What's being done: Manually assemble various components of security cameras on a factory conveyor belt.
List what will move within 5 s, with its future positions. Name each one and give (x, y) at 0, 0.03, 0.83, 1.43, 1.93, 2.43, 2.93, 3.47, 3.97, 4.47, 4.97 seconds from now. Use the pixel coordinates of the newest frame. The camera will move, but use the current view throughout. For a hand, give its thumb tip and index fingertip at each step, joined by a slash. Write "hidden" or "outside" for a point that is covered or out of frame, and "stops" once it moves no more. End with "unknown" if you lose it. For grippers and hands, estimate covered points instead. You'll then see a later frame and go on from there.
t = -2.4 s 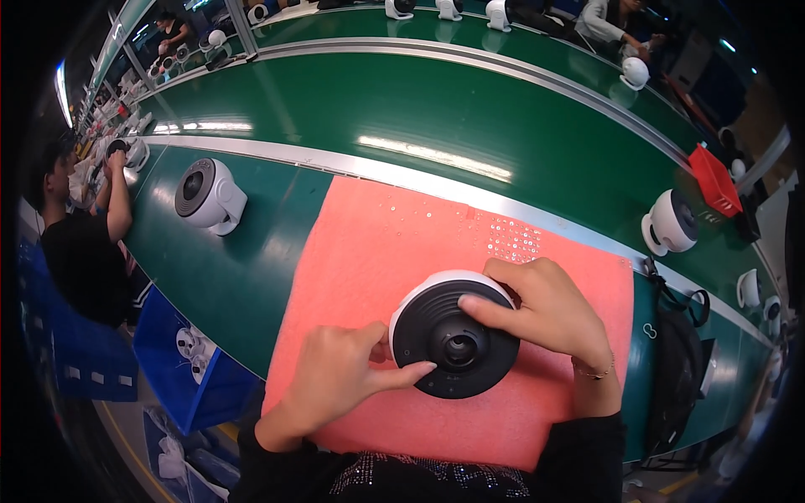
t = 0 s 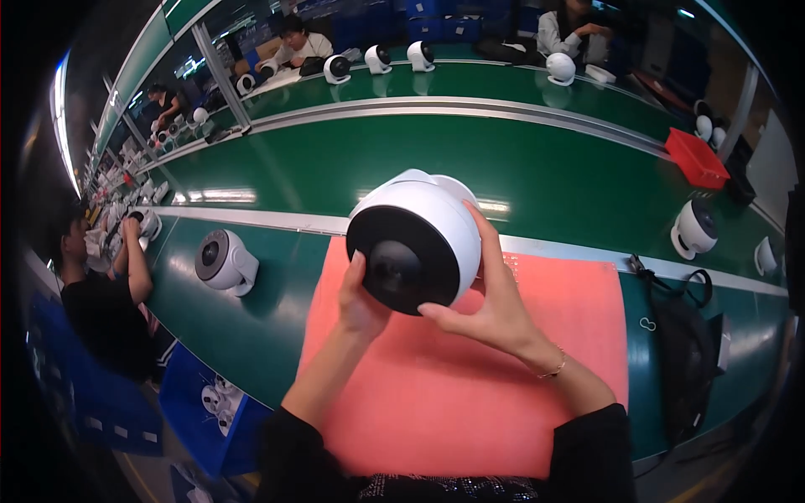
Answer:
white dome security camera with black face: (414, 243) (425, 240) (526, 186) (655, 189) stops
left hand: (350, 250)/(384, 228) (353, 246)/(388, 225) (468, 317)/(460, 270) (468, 327)/(459, 286) (468, 326)/(458, 292) (454, 316)/(473, 302) (459, 330)/(476, 333) unknown
right hand: (428, 315)/(462, 205) (428, 310)/(467, 204) (543, 196)/(542, 204) (462, 286)/(450, 276) (459, 288)/(446, 276) (430, 356)/(426, 352) stops

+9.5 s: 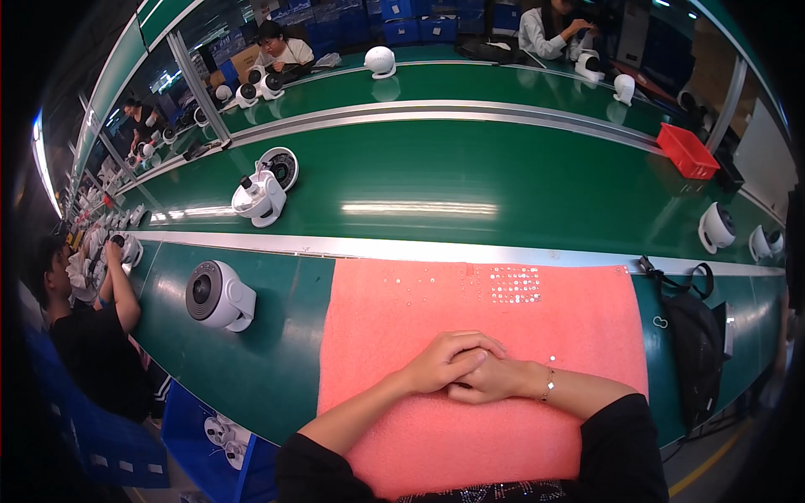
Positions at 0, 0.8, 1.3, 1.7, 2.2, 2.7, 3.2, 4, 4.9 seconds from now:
white dome security camera with black face: (263, 190) (263, 190) (263, 190) (263, 190) (263, 190) (263, 190) (349, 187) (403, 208) (473, 383)
left hand: (484, 357)/(498, 355) (480, 354)/(497, 354) (473, 336)/(497, 338) (466, 330)/(494, 338) (459, 324)/(491, 339) (445, 286)/(466, 299) (341, 202)/(330, 207) (335, 197)/(347, 206) (499, 337)/(500, 345)
right hand: (449, 390)/(446, 383) (450, 388)/(440, 382) (456, 373)/(447, 372) (454, 370)/(448, 368) (451, 373)/(450, 367) (447, 374)/(445, 363) (440, 392)/(435, 385) (495, 299)/(477, 266) (545, 415)/(524, 358)

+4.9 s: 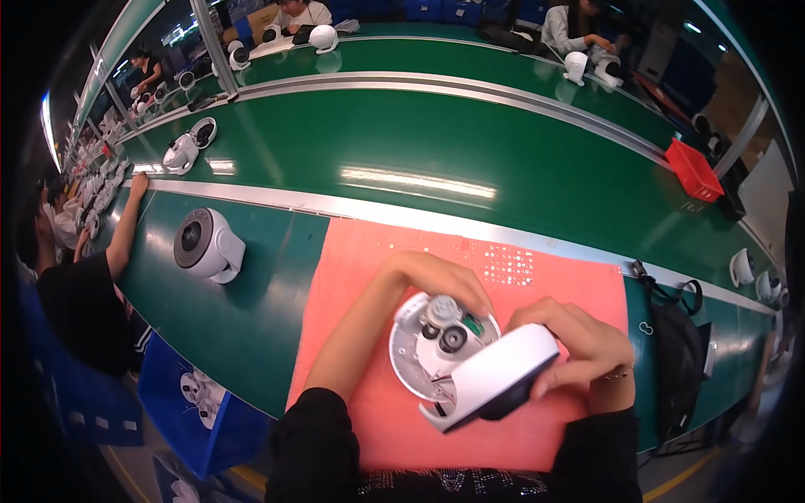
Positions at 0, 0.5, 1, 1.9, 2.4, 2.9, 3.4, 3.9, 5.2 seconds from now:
white dome security camera with black face: (455, 352) (472, 355) (462, 366) (463, 363) (471, 355) (503, 341) (561, 262) (534, 209) (642, 198)
left hand: (483, 315)/(483, 324) (399, 344)/(385, 325) (413, 402)/(378, 384) (414, 387)/(365, 381) (410, 381)/(368, 372) (444, 391)/(414, 290) (382, 230)/(417, 214) (438, 200)/(458, 203) (438, 257)/(442, 277)
right hand: (523, 401)/(508, 338) (504, 369)/(515, 336) (474, 334)/(498, 349) (456, 415)/(437, 370) (457, 351)/(458, 303) (461, 365)/(472, 283) (462, 310)/(513, 205) (505, 227)/(520, 187) (443, 307)/(449, 286)

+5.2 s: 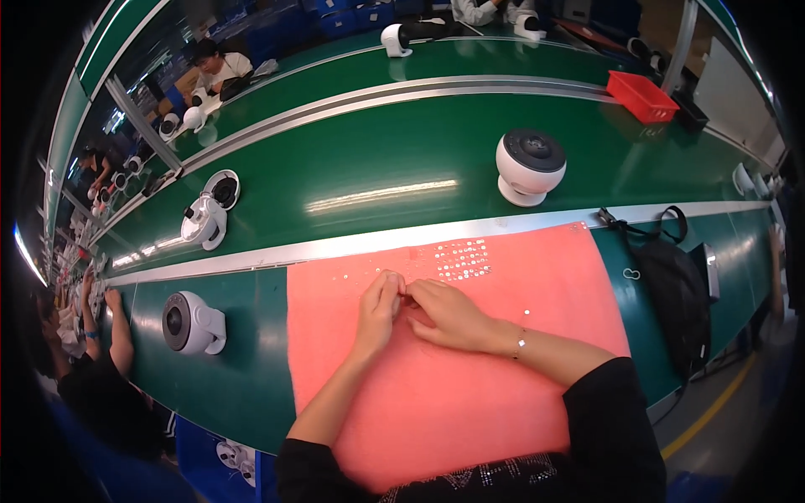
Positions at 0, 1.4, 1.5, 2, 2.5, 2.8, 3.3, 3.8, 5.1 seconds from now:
white dome security camera with black face: (208, 214) (208, 214) (208, 214) (208, 214) (208, 214) (208, 214) (208, 214) (283, 196) (333, 355)
left hand: (391, 276)/(402, 293) (364, 248)/(426, 226) (367, 250)/(429, 230) (407, 289)/(453, 277) (397, 272)/(433, 269) (409, 280)/(447, 278) (424, 283)/(468, 285) (280, 206)/(265, 225) (420, 313)/(432, 310)
right hand: (412, 321)/(411, 300) (399, 323)/(412, 323) (401, 316)/(410, 311) (392, 332)/(403, 311) (395, 338)/(411, 310) (397, 348)/(417, 311) (402, 343)/(410, 319) (406, 315)/(383, 297) (466, 328)/(436, 286)

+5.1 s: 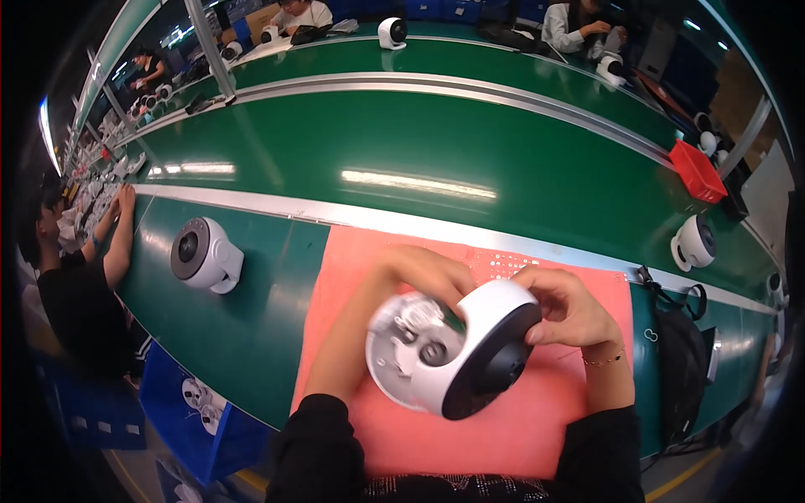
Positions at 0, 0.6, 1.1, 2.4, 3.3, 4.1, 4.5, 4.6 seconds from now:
white dome security camera with black face: (443, 351) (462, 366) (462, 371) (468, 367) (459, 368) (499, 230) (505, 206) (506, 199)
left hand: (466, 314)/(474, 314) (395, 402)/(399, 367) (423, 418)/(396, 366) (411, 396)/(361, 373) (421, 382)/(416, 366) (413, 262)/(423, 207) (387, 222)/(415, 179) (400, 206)/(426, 171)
right hand: (520, 342)/(498, 292) (511, 379)/(515, 352) (488, 376)/(506, 362) (470, 417)/(431, 388) (451, 334)/(450, 325) (481, 308)/(527, 197) (478, 291)/(544, 183) (483, 279)/(547, 181)

